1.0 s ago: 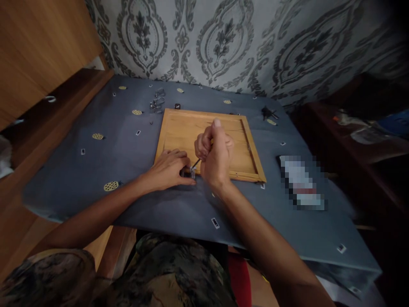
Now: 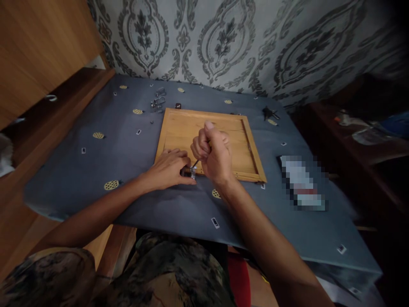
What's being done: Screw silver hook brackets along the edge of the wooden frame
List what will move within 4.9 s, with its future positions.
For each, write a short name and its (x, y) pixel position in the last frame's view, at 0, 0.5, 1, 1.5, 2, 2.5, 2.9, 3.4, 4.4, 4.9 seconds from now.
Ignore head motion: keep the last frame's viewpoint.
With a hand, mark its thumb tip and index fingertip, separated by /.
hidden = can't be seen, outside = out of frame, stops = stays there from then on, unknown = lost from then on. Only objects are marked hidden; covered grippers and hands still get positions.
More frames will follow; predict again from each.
yellow and black screwdriver: (204, 153) (216, 156) (210, 156) (204, 157) (205, 157) (224, 158) (228, 148) (220, 146) (213, 155) hidden
right hand: (216, 111)/(213, 154) (233, 112)/(227, 157) (227, 117)/(222, 158) (211, 121)/(214, 162) (215, 120)/(214, 161) (249, 118)/(238, 161) (246, 118)/(237, 145) (239, 132)/(240, 133) (214, 139)/(212, 140) (147, 124)/(148, 118)

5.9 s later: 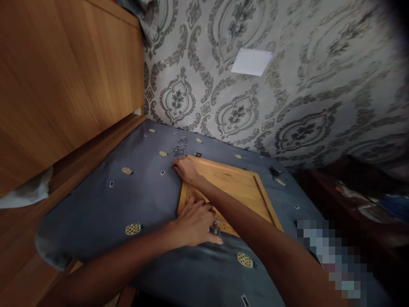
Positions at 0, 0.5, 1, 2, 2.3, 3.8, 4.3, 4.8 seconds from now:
yellow and black screwdriver: hidden hidden hidden hidden hidden (240, 214) (240, 213) (262, 225)
small metal screw: hidden (183, 165) (220, 212) (215, 221) stops

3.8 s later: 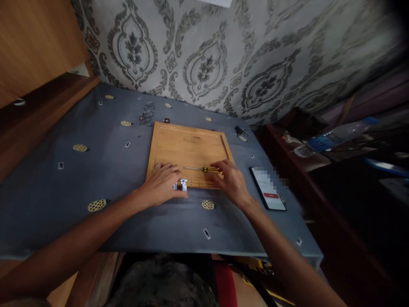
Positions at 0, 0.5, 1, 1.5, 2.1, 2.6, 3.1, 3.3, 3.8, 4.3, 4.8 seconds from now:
yellow and black screwdriver: (204, 169) (204, 168) (213, 169) (208, 172) (205, 173) (203, 174) (201, 168) (200, 167) (197, 167) (201, 171) (201, 172)
right hand: (210, 172)/(207, 169) (212, 172)/(210, 170) (232, 159)/(225, 163) (222, 165)/(212, 166) (217, 164)/(209, 167) (210, 166)/(205, 167) (207, 160)/(200, 157) (203, 160)/(199, 160) (199, 161)/(196, 158) (202, 165)/(201, 164) (202, 167)/(202, 169)

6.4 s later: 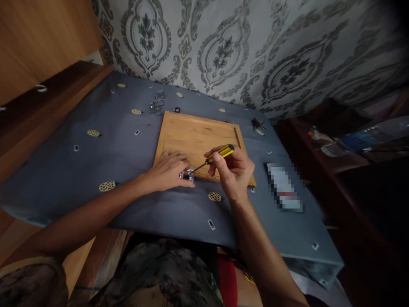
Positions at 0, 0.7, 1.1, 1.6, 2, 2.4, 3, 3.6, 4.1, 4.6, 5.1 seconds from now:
yellow and black screwdriver: (211, 159) (206, 161) (210, 158) (210, 157) (212, 158) (212, 159) (214, 161) (213, 161) (211, 160) (220, 151) (230, 149)
right hand: (212, 152)/(212, 155) (208, 157)/(209, 155) (216, 153)/(213, 150) (215, 153)/(209, 150) (217, 154)/(211, 151) (210, 159)/(216, 157) (212, 157)/(215, 157) (210, 158)/(217, 160) (210, 158)/(213, 158) (231, 144)/(227, 147) (247, 141)/(241, 144)

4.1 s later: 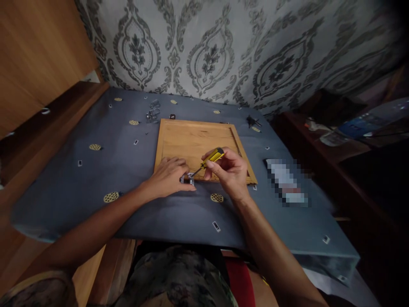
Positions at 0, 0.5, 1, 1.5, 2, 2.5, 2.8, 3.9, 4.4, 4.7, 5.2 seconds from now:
yellow and black screwdriver: (206, 163) (215, 153) (225, 150) (220, 152) (216, 150) (223, 148) (224, 154) (211, 163) (209, 165) stops
right hand: (205, 161)/(209, 161) (223, 146)/(222, 149) (240, 141)/(235, 144) (231, 141)/(225, 146) (225, 140)/(222, 146) (234, 137)/(230, 143) (237, 140)/(231, 144) (218, 157)/(216, 158) (213, 162)/(212, 161) (210, 167)/(208, 161) (207, 164)/(214, 161)

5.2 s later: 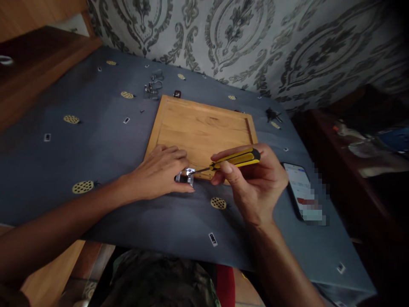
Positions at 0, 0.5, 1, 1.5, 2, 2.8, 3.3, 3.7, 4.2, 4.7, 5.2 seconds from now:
right hand: (219, 162)/(228, 159) (206, 164)/(219, 158) (207, 167)/(213, 159) (221, 157)/(230, 159) (222, 156)/(231, 158) (205, 164)/(222, 159) (209, 164)/(216, 163) (232, 155)/(240, 155) (216, 161)/(225, 159) (216, 164)/(224, 156) (203, 167)/(220, 169)

